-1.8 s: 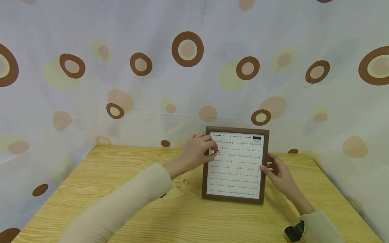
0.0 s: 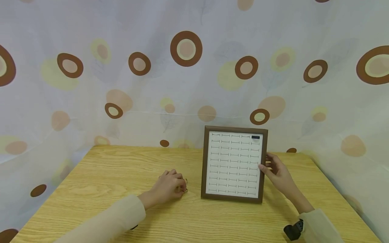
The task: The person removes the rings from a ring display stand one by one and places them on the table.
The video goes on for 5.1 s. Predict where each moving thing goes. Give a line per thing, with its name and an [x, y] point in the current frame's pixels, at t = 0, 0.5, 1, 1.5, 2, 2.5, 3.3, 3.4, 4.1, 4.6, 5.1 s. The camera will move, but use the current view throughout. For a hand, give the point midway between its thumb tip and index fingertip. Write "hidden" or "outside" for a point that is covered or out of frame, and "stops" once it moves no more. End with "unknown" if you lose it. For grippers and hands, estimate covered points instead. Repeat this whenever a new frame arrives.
left hand: [189, 189] [189, 190] [193, 180] [206, 169] [221, 165] [237, 153] [253, 140] [254, 139] [257, 137] stops

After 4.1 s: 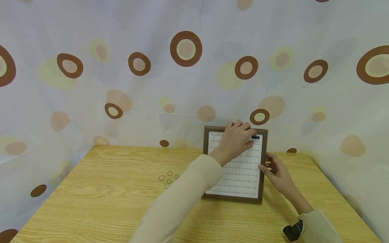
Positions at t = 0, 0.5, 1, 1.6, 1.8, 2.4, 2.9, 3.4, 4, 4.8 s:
wide black ring: [255, 138] [255, 137] [255, 137] [255, 137] [255, 137] [255, 137] [255, 137] [254, 139] [227, 147] [185, 176]
left hand: [257, 137] [257, 137] [257, 137] [257, 136] [257, 137] [257, 137] [256, 137] [255, 140] [228, 146] [189, 175]

